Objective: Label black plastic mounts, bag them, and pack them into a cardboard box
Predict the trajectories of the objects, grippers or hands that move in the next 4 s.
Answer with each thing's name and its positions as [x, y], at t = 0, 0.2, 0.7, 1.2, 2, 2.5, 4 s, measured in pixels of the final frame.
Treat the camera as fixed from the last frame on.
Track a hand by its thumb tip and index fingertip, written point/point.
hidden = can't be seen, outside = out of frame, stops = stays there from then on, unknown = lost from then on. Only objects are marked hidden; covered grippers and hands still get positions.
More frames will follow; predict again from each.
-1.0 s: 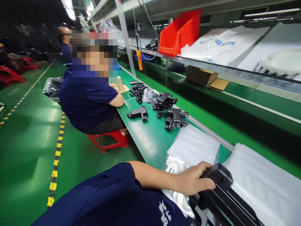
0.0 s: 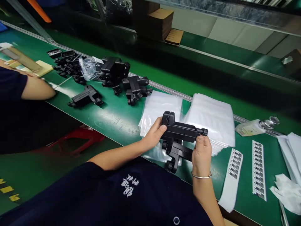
black plastic mount: [180, 131] [168, 132] [135, 131] [106, 112] [85, 108] stops
black plastic mount: [177, 153] [177, 153] [177, 153] [176, 152] [189, 157] [185, 154] [184, 141]
left hand: [165, 123]/[169, 119] [159, 124]/[163, 119] [132, 114]/[139, 119] [99, 107]/[102, 108] [184, 158]/[186, 144] [174, 147]/[186, 134] [178, 127]/[175, 129]
right hand: [198, 136]/[194, 135] [191, 134]/[190, 131] [170, 136]/[168, 136] [179, 159]/[181, 146] [191, 156]/[184, 162] [190, 159]/[180, 162] [199, 148]/[194, 154]

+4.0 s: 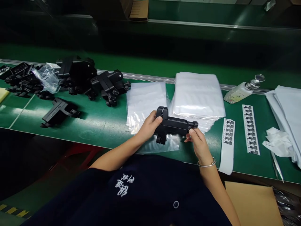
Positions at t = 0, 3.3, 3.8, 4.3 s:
black plastic mount: [173, 126] [148, 119] [125, 105] [117, 104]
left hand: [162, 115]/[162, 117] [129, 129]/[135, 113] [99, 99]/[115, 103] [87, 97]/[105, 102]

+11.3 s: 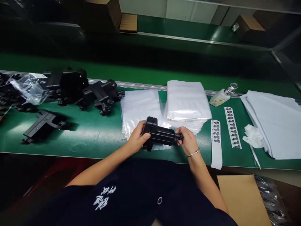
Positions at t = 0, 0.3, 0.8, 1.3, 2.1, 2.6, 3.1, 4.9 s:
black plastic mount: [159, 134] [157, 134] [158, 135] [157, 137] [153, 136] [154, 134] [156, 132] hidden
left hand: [150, 132]/[150, 124] [144, 125]/[149, 124] [149, 134]/[148, 125] [147, 128]/[149, 124] [145, 127]/[148, 124] [146, 132]/[144, 122] [143, 126]/[146, 120] unknown
right hand: [181, 125]/[176, 134] [181, 126]/[175, 132] [177, 126]/[174, 133] [179, 130]/[176, 135] [177, 143]/[174, 134] [176, 136]/[172, 132] [173, 134]/[172, 133] [160, 146]/[155, 138]

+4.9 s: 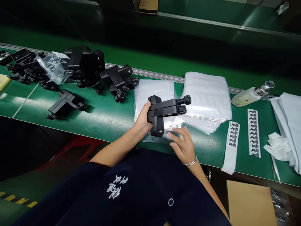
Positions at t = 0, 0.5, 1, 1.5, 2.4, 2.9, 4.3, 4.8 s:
black plastic mount: hidden [180, 120] [176, 118] [181, 131] [174, 129] [169, 130] [156, 122] [162, 122]
partly used strip of barcode labels: [231, 146] [231, 146] [231, 146] [231, 146] [231, 146] [231, 146] [231, 147] [217, 139]
small barcode label: hidden hidden hidden hidden hidden hidden [232, 145] [213, 142]
right hand: [172, 141]/[169, 132] [193, 124]/[191, 118] [185, 125]/[189, 123] [192, 123]/[178, 121] [190, 132]/[187, 130] [184, 142]/[185, 131] [231, 150]/[236, 143] [215, 147]/[213, 141]

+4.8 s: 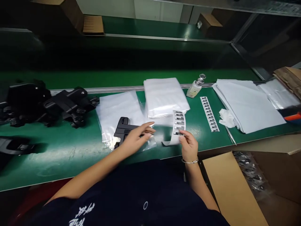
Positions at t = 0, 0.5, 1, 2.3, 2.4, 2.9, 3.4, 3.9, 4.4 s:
black plastic mount: [127, 131] [127, 131] [127, 131] [131, 135] [131, 136] [131, 136] [132, 135] [135, 134] [135, 135]
partly used strip of barcode labels: [177, 129] [168, 141] [199, 125] [188, 127] stops
small barcode label: [178, 133] [169, 135] [160, 125] [139, 137] stops
left hand: [150, 134]/[152, 123] [167, 135]/[168, 133] [158, 139]/[162, 125] [130, 135]/[134, 124] [130, 135]/[134, 124] [130, 135]/[134, 125] [132, 143]/[138, 137] [132, 140]/[138, 138] [134, 146]/[139, 140]
right hand: [179, 136]/[178, 132] [175, 140]/[173, 140] [200, 125]/[212, 118] [143, 133]/[144, 137] [142, 133]/[144, 137] [142, 133]/[144, 137] [142, 133]/[144, 137] [149, 136]/[147, 127] [149, 137]/[146, 127]

